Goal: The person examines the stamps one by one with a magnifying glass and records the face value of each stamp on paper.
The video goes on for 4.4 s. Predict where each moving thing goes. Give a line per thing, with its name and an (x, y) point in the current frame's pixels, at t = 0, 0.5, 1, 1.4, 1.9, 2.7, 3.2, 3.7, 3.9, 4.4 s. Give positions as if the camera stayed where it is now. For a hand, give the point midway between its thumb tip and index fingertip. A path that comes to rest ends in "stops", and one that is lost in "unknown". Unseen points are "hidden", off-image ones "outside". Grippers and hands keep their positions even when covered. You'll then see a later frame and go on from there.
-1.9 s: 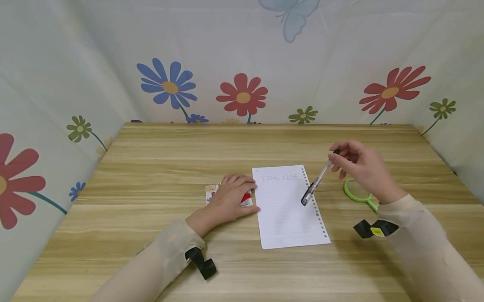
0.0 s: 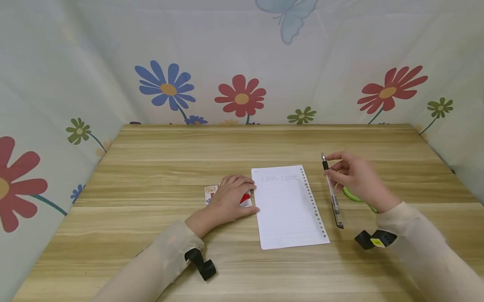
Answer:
black and clear pen: (332, 191) (329, 204) (329, 210) stops
green magnifying glass: (353, 196) (353, 196) (353, 196) (353, 196) (353, 196) (353, 196) (353, 196) (368, 199) stops
right hand: (318, 168) (314, 181) (313, 186) (313, 188) (321, 182) (353, 187) (363, 199) (361, 206) (362, 208) (367, 209)

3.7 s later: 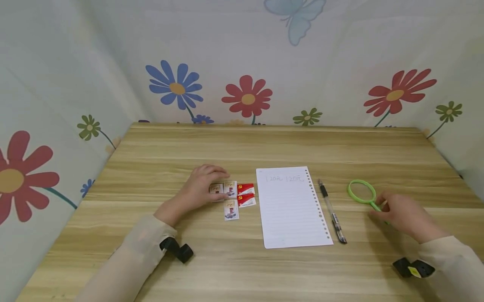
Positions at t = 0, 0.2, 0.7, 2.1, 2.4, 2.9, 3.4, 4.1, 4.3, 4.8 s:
green magnifying glass: (368, 197) (368, 197) (367, 197) (315, 158) (289, 155) (251, 170) (240, 184) (237, 192) stops
right hand: (365, 208) (366, 210) (371, 211) (325, 171) (301, 168) (265, 179) (254, 189) stops

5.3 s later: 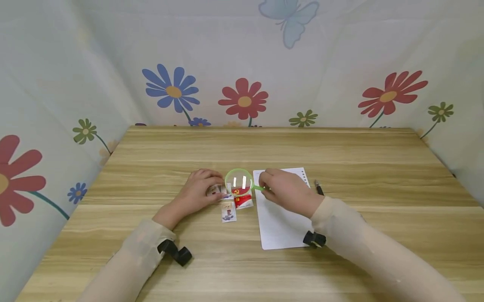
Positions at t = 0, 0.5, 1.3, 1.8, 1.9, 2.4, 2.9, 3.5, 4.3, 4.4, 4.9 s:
green magnifying glass: (245, 184) (251, 182) (255, 183) (266, 180) (269, 179) (289, 176) (306, 175) (321, 180) (334, 190) (335, 191) (338, 195)
left hand: (221, 188) (221, 188) (217, 191) (226, 186) (230, 187) (245, 192) (254, 195) (254, 200) stops
right hand: (257, 190) (262, 188) (265, 187) (274, 184) (278, 183) (296, 182) (311, 185) (327, 191) (341, 199) (342, 200) (345, 203)

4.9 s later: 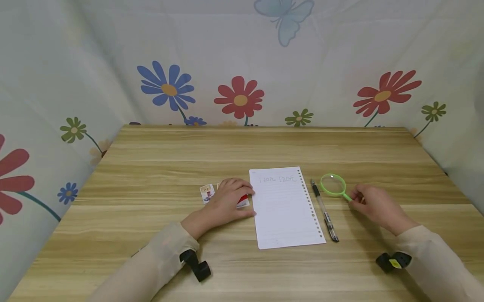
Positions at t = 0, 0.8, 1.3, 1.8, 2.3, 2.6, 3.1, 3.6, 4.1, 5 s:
black and clear pen: (324, 211) (324, 211) (324, 211) (324, 211) (324, 211) (324, 211) (324, 211) (327, 208) (332, 193) (332, 168)
right hand: (342, 202) (342, 202) (339, 194) (333, 189) (321, 191) (314, 196) (311, 201) (309, 202) (311, 191) (317, 174)

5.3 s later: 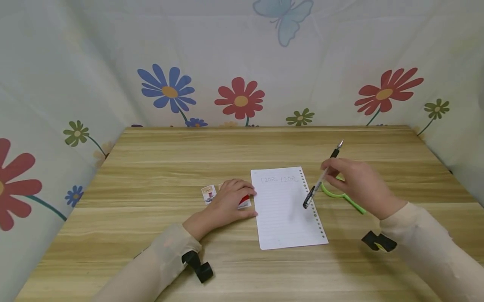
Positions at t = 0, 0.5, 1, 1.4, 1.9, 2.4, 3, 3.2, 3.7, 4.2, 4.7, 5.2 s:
black and clear pen: (323, 175) (315, 172) (339, 155) (341, 164) (342, 172) (332, 169) (305, 163) (299, 165) (295, 173) (303, 173) (303, 177) (302, 179)
right hand: (316, 177) (314, 174) (319, 164) (314, 171) (309, 173) (298, 174) (275, 175) (268, 177) (264, 182) (270, 182) stops

